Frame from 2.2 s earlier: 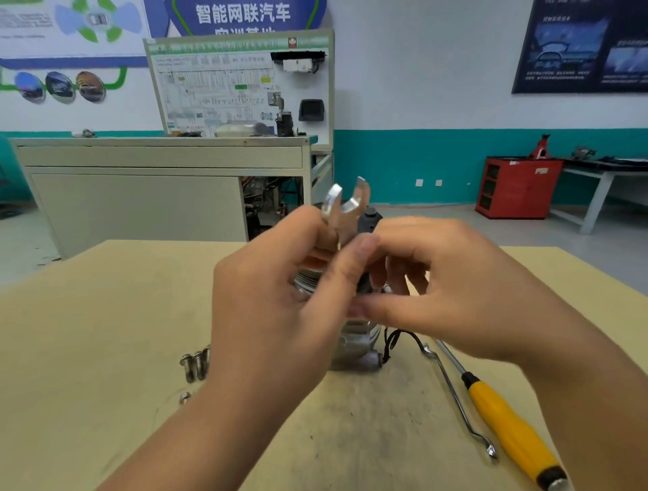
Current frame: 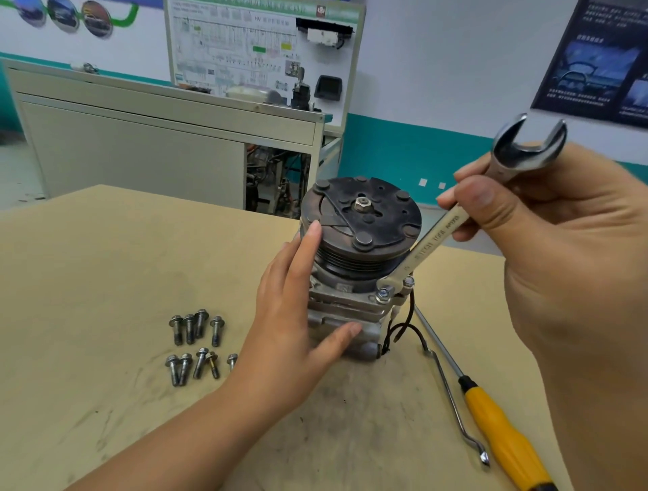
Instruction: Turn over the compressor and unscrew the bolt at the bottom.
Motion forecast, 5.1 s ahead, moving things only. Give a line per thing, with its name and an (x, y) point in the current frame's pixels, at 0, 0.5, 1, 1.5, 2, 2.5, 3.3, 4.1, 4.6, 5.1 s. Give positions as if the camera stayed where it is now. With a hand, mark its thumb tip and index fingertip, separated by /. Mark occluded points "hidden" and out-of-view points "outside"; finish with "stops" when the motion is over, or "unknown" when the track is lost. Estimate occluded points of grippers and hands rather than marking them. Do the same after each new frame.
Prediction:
silver open-end wrench: hidden hidden hidden (439, 207) (431, 200) (418, 200) (383, 214) (462, 242) (434, 214) (428, 206)
silver flange bolt: (384, 296) (384, 296) (384, 296) (389, 296) (393, 292) (397, 290) (401, 295) stops

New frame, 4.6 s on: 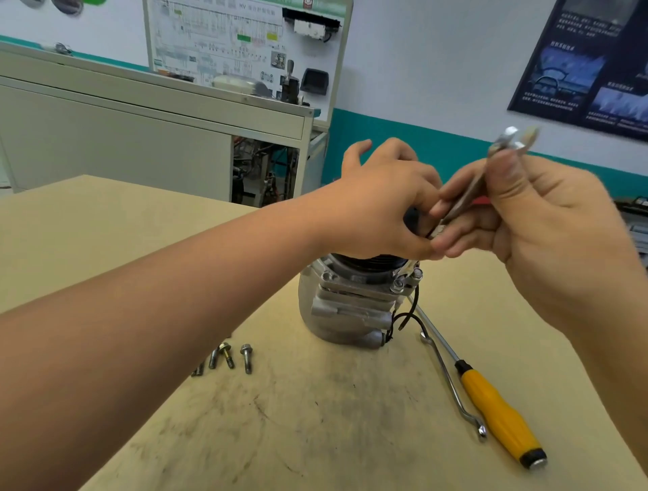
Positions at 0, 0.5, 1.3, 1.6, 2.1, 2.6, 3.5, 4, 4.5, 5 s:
silver open-end wrench: (454, 212) (447, 204) (423, 217) (429, 202) (435, 207) (428, 201) (420, 204) (418, 206) (440, 219) (469, 225)
left hand: (445, 252)/(409, 238) (442, 246)/(406, 239) (417, 237)/(426, 223) (441, 247)/(441, 230) (436, 241)/(425, 232) (435, 231)/(421, 225) (439, 238)/(427, 225) (427, 241)/(413, 235) (437, 258)/(432, 242) (471, 261)/(434, 241)
right hand: (498, 156)/(441, 191) (488, 130)/(439, 178) (399, 177)/(395, 195) (412, 152)/(400, 177) (425, 159)/(411, 182) (412, 151)/(399, 177) (407, 153)/(399, 175) (400, 167)/(398, 173) (405, 199)/(411, 204) (467, 187)/(456, 189)

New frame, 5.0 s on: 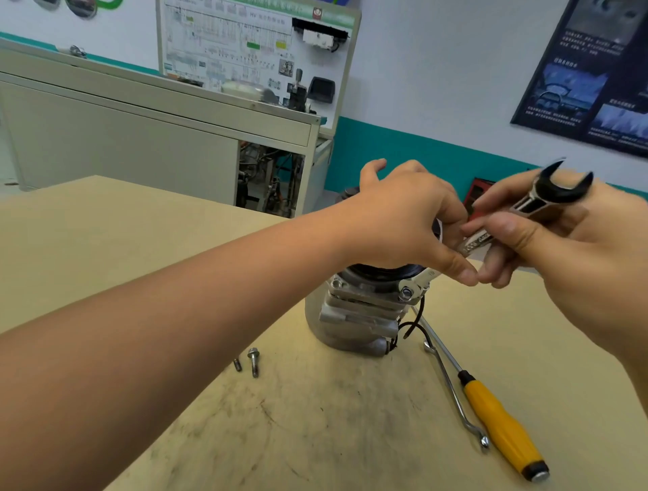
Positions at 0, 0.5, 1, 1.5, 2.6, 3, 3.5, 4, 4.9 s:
silver open-end wrench: (479, 239) (448, 220) (445, 226) (473, 240) (476, 228) (448, 221) (486, 214) (498, 236) (522, 264)
left hand: (479, 274)/(444, 253) (441, 251)/(432, 241) (437, 258)/(434, 243) (464, 275)/(444, 255) (457, 267)/(455, 254) (453, 260)/(423, 239) (452, 261)/(437, 243) (413, 297)/(431, 280) (412, 300)/(391, 302)
right hand: (479, 203)/(468, 205) (430, 193)/(430, 194) (447, 208)/(423, 208) (478, 211)/(450, 206) (469, 196)/(467, 197) (441, 186)/(440, 154) (482, 174)/(483, 177) (498, 185)/(482, 196) (499, 208)/(505, 228)

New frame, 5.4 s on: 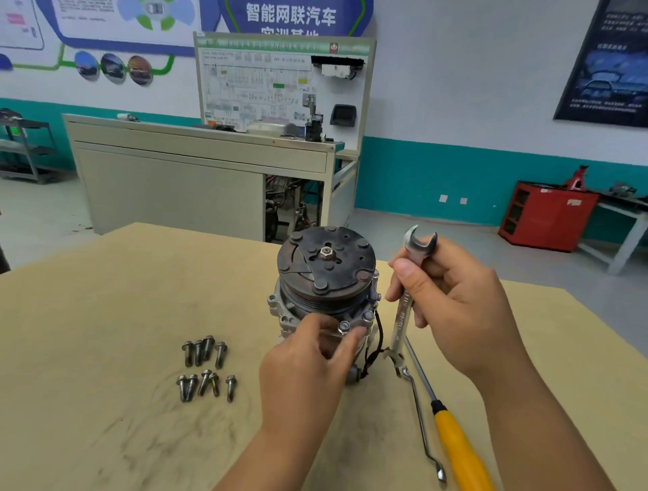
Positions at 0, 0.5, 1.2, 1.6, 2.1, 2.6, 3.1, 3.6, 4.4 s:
silver open-end wrench: (406, 304) (398, 308) (398, 287) (367, 275) (339, 274) (316, 280) (328, 277) (349, 282) (359, 268)
silver flange bolt: (344, 327) (345, 328) (343, 327) (343, 327) (332, 323) stops
left hand: (373, 326)/(342, 328) (350, 335)/(353, 323) (355, 330)/(345, 332) (357, 328)/(346, 332) (356, 330)/(348, 331) (357, 333)/(345, 335) (357, 332)/(344, 332) (354, 332)/(351, 321) (361, 333)/(353, 323)
right hand: (394, 262)/(387, 273) (388, 269)/(380, 274) (404, 250)/(399, 252) (378, 239)/(373, 250) (338, 241)/(333, 244) (296, 253)/(303, 261) (319, 254)/(315, 273) (336, 272)/(330, 280) (349, 235)/(350, 262)

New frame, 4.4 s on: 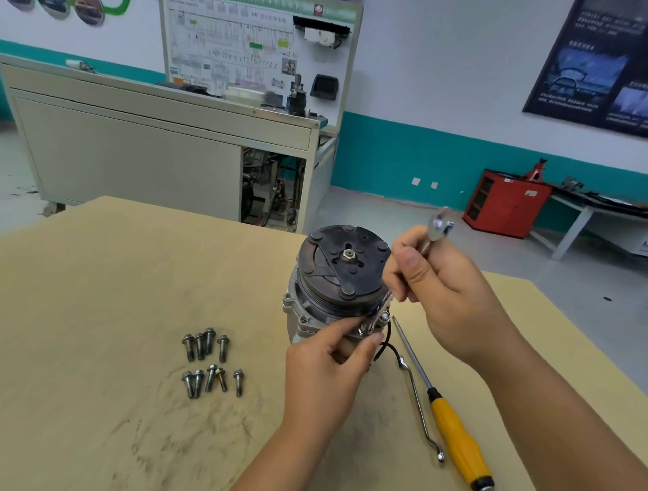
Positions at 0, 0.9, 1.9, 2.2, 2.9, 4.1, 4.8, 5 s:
silver open-end wrench: (400, 281) (402, 298) (459, 275) (466, 284) (427, 314) (443, 279) (437, 272) (432, 268)
silver flange bolt: (362, 330) (363, 330) (365, 328) (367, 326) (144, 395) (179, 397) stops
left hand: (382, 334)/(381, 328) (374, 335)/(363, 321) (371, 333)/(366, 318) (373, 330)/(374, 320) (161, 375)/(150, 405) (186, 344)/(171, 367) (411, 236)/(421, 237) (419, 243)/(424, 256)
right hand: (391, 248)/(390, 274) (386, 284)/(373, 295) (466, 253)/(449, 257) (474, 264)/(456, 268) (425, 294)/(415, 305) (439, 261)/(435, 267) (433, 251)/(426, 256) (426, 247)/(422, 253)

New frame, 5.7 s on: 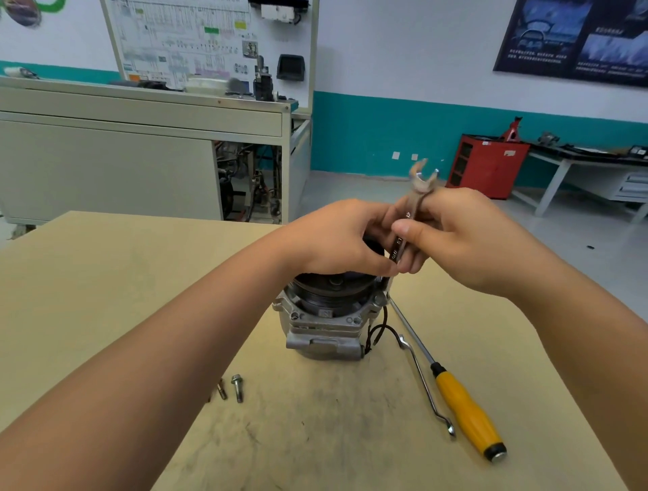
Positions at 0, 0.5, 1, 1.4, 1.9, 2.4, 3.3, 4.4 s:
silver open-end wrench: (401, 241) (390, 242) (419, 271) (421, 249) (403, 244) (394, 253) (406, 242) (400, 247)
left hand: (398, 268)/(402, 247) (388, 290)/(372, 274) (406, 279)/(416, 278) (412, 272)/(412, 266) (406, 273)/(398, 259) (389, 284)/(386, 284) (384, 224)/(409, 226) (374, 211)/(371, 224)
right hand: (388, 221)/(383, 232) (383, 233)/(377, 243) (407, 259)/(401, 272) (418, 238)/(412, 237) (386, 233)/(380, 238) (383, 247)/(379, 250) (406, 214)/(402, 222) (395, 225)/(382, 229)

